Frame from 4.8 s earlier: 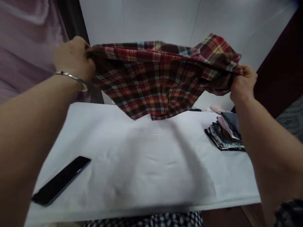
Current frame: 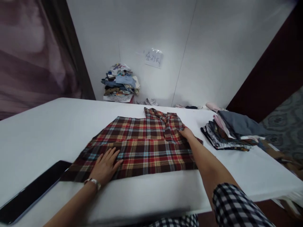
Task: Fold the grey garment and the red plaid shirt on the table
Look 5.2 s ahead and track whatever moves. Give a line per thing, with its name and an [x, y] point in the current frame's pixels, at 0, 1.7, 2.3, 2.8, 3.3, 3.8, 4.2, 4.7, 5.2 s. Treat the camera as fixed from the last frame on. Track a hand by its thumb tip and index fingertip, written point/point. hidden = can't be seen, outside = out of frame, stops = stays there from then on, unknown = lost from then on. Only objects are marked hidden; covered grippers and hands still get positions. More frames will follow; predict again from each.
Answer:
red plaid shirt: [140, 145] [146, 147] [145, 144] [145, 145] [144, 147] [145, 147] [145, 147] [146, 149] [140, 154]
left hand: [120, 161]/[119, 151] [102, 150]/[112, 144] [100, 135]/[104, 132] unknown

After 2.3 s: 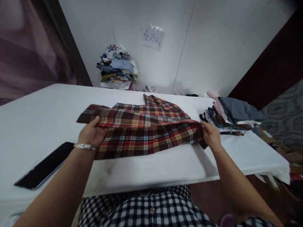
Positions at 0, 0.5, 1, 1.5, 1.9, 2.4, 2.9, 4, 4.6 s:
red plaid shirt: [144, 128] [145, 130] [143, 130] [144, 131] [144, 131] [145, 134] [141, 139] [145, 135] [144, 134]
right hand: [204, 129]/[200, 123] [204, 145]/[198, 138] [192, 143]/[187, 134] [166, 139]/[166, 132] [167, 135]/[167, 130] [176, 108]/[176, 110] [169, 106]/[172, 107] [144, 113]/[145, 113] [198, 95]/[198, 94]

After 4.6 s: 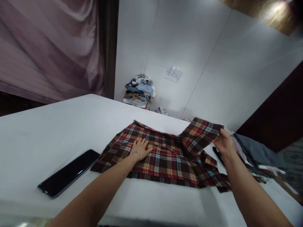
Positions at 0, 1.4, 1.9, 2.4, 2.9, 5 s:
red plaid shirt: [166, 156] [170, 161] [170, 161] [157, 160] stops
left hand: [152, 147]/[148, 140] [139, 144]/[141, 146] [130, 158]/[135, 159] [148, 132]/[156, 139] [144, 138]/[142, 134] unknown

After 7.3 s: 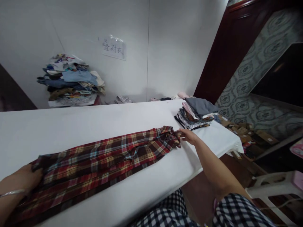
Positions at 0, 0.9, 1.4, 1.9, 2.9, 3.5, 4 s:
red plaid shirt: [111, 163] [109, 163] [117, 160] [117, 162] [147, 153] [137, 153] [144, 151]
right hand: [178, 130]/[176, 135] [171, 136]/[175, 137] [181, 131]/[181, 130] [146, 155]/[144, 145] [142, 150]/[139, 146] [134, 166]/[128, 158] [121, 157]/[118, 146]

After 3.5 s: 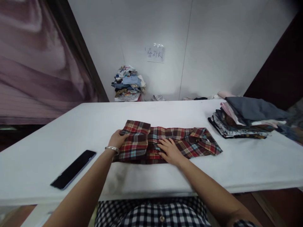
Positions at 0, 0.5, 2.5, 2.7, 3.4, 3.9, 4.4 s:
red plaid shirt: [163, 144] [170, 143] [175, 144] [170, 132] [159, 149] stops
left hand: [130, 134]/[126, 134] [136, 126]/[134, 126] unknown
right hand: [160, 153]/[156, 145] [151, 141]/[149, 133] [179, 151]/[178, 150] [181, 138]/[181, 133] [179, 157]/[176, 149] [174, 148]/[175, 139] [172, 142]/[173, 135]

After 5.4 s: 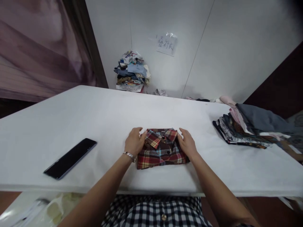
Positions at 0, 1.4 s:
left hand: [147, 132]/[144, 130] [157, 165]/[163, 150]
right hand: [178, 134]/[177, 127] [180, 163]/[178, 155]

